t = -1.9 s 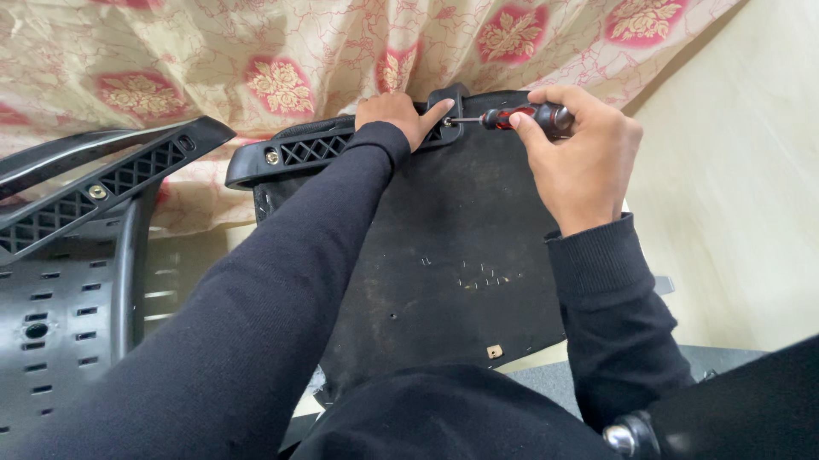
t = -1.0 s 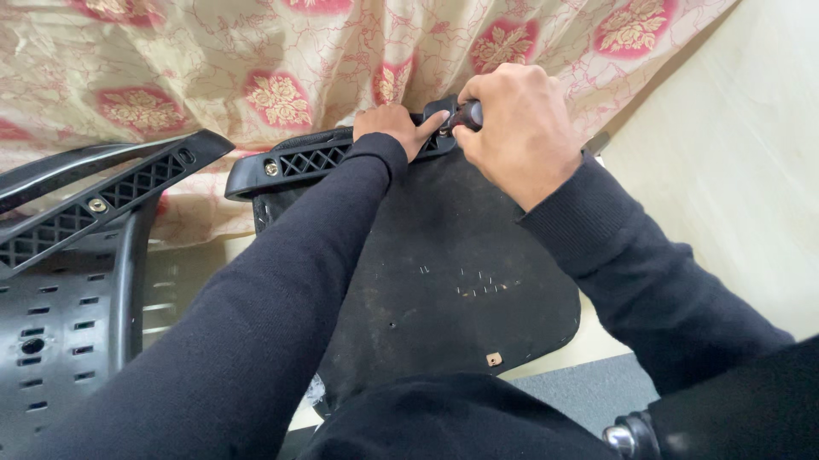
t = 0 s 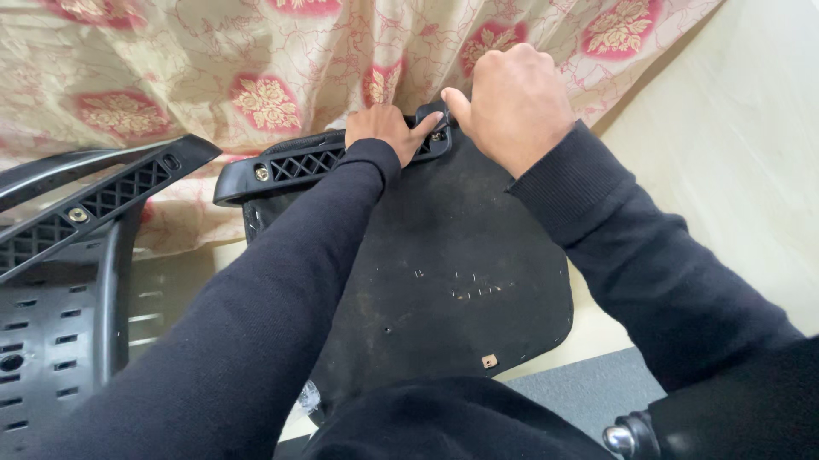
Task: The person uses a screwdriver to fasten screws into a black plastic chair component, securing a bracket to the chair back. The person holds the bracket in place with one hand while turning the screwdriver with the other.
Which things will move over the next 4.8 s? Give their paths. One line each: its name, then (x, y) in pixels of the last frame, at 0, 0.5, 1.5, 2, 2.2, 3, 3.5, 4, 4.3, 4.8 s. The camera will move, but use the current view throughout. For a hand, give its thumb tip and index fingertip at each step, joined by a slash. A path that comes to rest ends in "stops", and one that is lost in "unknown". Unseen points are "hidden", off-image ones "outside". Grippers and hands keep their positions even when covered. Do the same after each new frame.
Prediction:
red and black screwdriver: (449, 112) (458, 98) (465, 102) (456, 95) (469, 93) (522, 97) (503, 108) (490, 109) (487, 105) (469, 92)
left hand: (440, 118)/(393, 147) (440, 117)/(391, 144) (420, 134)/(381, 119) (429, 157)/(379, 106) (432, 166)/(380, 109) (439, 156)/(381, 125) stops
right hand: (448, 93)/(495, 94) (439, 112)/(484, 103) (450, 85)/(491, 69) (446, 98)/(460, 61) (460, 103)/(474, 76) (524, 96)/(534, 76) (508, 114)/(526, 91) (489, 115)/(503, 93) (484, 110)/(501, 89) (461, 106)/(478, 47)

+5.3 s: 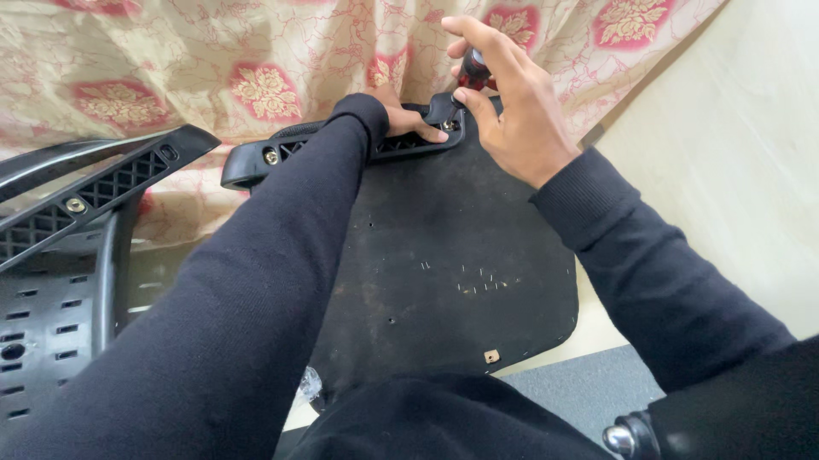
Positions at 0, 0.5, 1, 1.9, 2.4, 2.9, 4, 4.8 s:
red and black screwdriver: (471, 77) (474, 78) (498, 82) (515, 84) (517, 89) (510, 94) (508, 84) (504, 93)
left hand: (439, 142)/(390, 107) (443, 141)/(393, 114) (449, 144)/(397, 102) (446, 139)/(395, 118) (447, 140)/(396, 123) stops
right hand: (464, 95)/(456, 28) (479, 85)/(463, 29) (492, 84)/(511, 50) (527, 84)/(550, 45) (520, 62)/(559, 72) (514, 61)/(546, 91) (513, 61)/(540, 91) (509, 67)/(536, 102)

